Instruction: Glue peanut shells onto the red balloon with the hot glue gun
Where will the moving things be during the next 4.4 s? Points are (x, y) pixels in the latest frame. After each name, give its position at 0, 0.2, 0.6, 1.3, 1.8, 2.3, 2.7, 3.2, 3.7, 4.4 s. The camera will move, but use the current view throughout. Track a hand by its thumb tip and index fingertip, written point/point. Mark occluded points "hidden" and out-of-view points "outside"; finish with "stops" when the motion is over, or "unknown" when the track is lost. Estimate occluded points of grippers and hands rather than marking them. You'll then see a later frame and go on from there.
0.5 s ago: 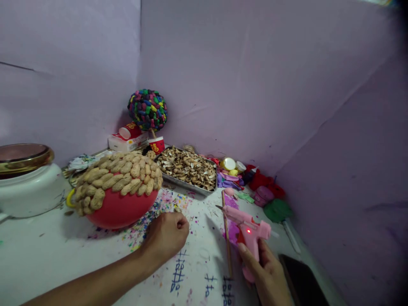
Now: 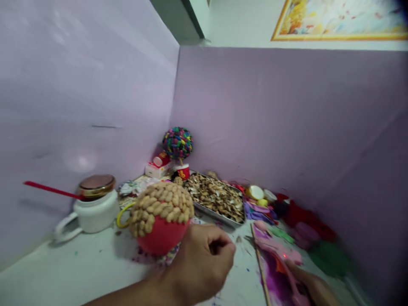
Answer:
pink hot glue gun: (284, 271) (281, 268) (276, 259) stops
red balloon partly covered with peanut shells: (162, 218) (162, 218) (162, 218) (181, 237) (191, 238) (193, 242) (197, 243) (196, 243) (196, 242) (197, 247)
peanut shell piece: hidden hidden (145, 160) (180, 186) (181, 205) (184, 231) (185, 230) hidden hidden hidden
left hand: (227, 243)/(231, 259) (188, 191)/(189, 203) (147, 160)/(145, 165) (182, 184)/(179, 191) (173, 237)/(179, 236) (181, 242)/(180, 242) (187, 242)/(179, 242) (182, 245)/(180, 246) (179, 212)/(183, 196) (187, 254)/(189, 213)

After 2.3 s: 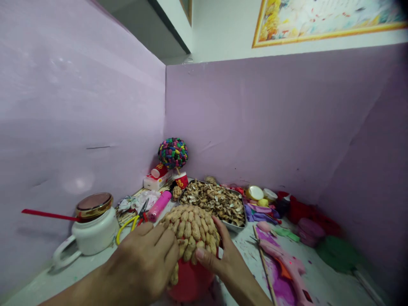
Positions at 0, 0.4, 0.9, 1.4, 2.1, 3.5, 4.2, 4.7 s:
left hand: (177, 254)/(178, 254) (182, 253)/(177, 254) (181, 256)/(179, 258) (175, 223)/(179, 206) (187, 265)/(186, 223) (186, 270)/(186, 227) (187, 266)/(185, 224) (189, 267)/(187, 226)
right hand: (200, 250)/(210, 214) (198, 249)/(210, 215) (199, 252)/(210, 215) (213, 247)/(216, 216) (208, 260)/(216, 221) (206, 255)/(218, 223) (212, 254)/(214, 224) (208, 256)/(217, 224)

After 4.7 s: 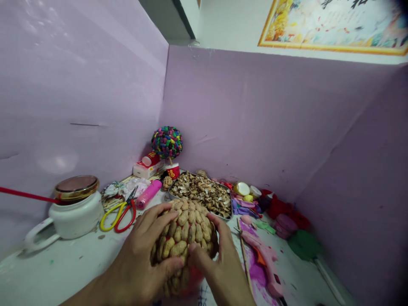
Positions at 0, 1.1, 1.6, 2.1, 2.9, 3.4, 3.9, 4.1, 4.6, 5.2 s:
red balloon partly covered with peanut shells: (184, 247) (173, 231) (165, 220) (121, 227) stops
small peanut shell piece: hidden hidden hidden hidden hidden hidden hidden (211, 246) (210, 236) (210, 232)
left hand: (178, 253)/(179, 214) (164, 201)/(163, 191) (152, 195)/(155, 185) unknown
right hand: (197, 244)/(207, 215) (194, 232)/(198, 214) (186, 219)/(187, 210) (275, 249)/(274, 245) (234, 236)/(233, 236) (221, 244)/(217, 243) (214, 243)/(208, 245) (218, 243)/(215, 247) (216, 239)/(210, 238) (214, 230)/(208, 231)

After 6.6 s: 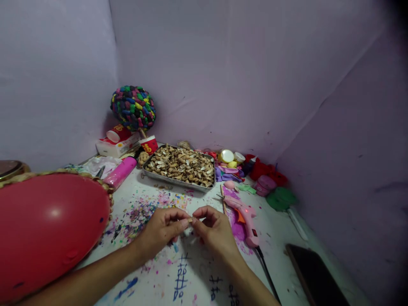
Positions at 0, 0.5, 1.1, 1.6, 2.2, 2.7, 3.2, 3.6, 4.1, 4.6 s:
pink hot glue gun: (244, 212) (244, 212) (244, 212) (244, 212) (244, 212) (244, 212) (244, 212) (244, 211) (259, 211) (213, 209)
small peanut shell piece: (191, 221) (188, 219) (187, 219) (182, 207) (190, 219) (184, 215) (197, 223) (208, 231) (226, 243) (193, 242)
left hand: (190, 223)/(192, 224) (188, 221)/(190, 222) (184, 219)/(185, 226) (184, 210)/(181, 214) (188, 220)/(186, 230) (185, 213)/(181, 223) (196, 224)/(196, 232) (249, 283)/(250, 286) (223, 245)/(221, 254) (193, 239)/(188, 255)
right hand: (190, 218)/(193, 218) (189, 219)/(189, 223) (191, 222)/(186, 222) (195, 210)/(197, 219) (189, 218)/(189, 217) (210, 207)/(210, 204) (252, 225)/(258, 223) (247, 223)/(250, 229) (239, 232)/(240, 235) (193, 235)/(200, 232)

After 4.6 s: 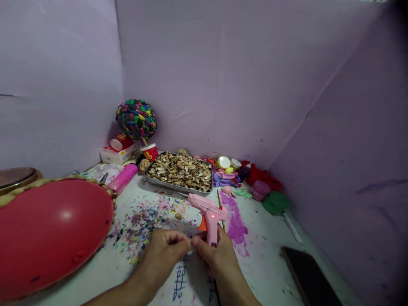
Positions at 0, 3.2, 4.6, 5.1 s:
pink hot glue gun: (210, 212) (222, 245) stops
small peanut shell piece: (191, 243) (185, 221) stops
left hand: (191, 240)/(187, 256) (184, 223)/(180, 232) stops
right hand: (191, 237)/(198, 235) (223, 267)/(217, 255) (222, 267)/(218, 258) (224, 267)/(220, 256)

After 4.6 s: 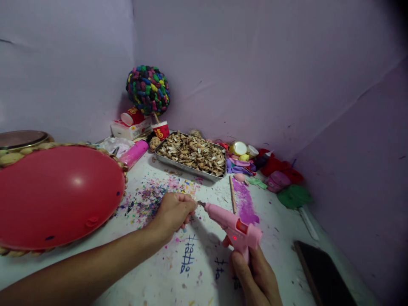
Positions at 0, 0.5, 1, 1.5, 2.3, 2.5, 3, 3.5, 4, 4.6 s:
pink hot glue gun: (236, 229) (238, 229) (235, 229) (237, 229) (237, 228) (255, 221) (247, 213) (234, 200) stops
red balloon partly covered with peanut shells: (59, 198) (59, 198) (59, 198) (59, 198) (59, 198) (59, 198) (59, 198) (59, 198) (63, 208) (138, 200)
small peanut shell piece: (197, 203) (197, 202) (196, 203) (197, 202) (197, 202) (196, 201) (208, 209) outside (66, 115) (134, 121)
left hand: (197, 204)/(194, 212) (196, 204)/(193, 212) (195, 203)/(194, 211) (195, 203)/(193, 211) (196, 203)/(194, 211) (196, 202)/(193, 211) (200, 212)/(201, 220) outside (72, 120)/(65, 121) (133, 124)/(132, 132)
right hand: (234, 251)/(228, 241) (236, 251)/(230, 240) (234, 252)/(229, 247) (235, 252)/(229, 246) (236, 250)/(231, 245) (253, 240)/(246, 233) unknown

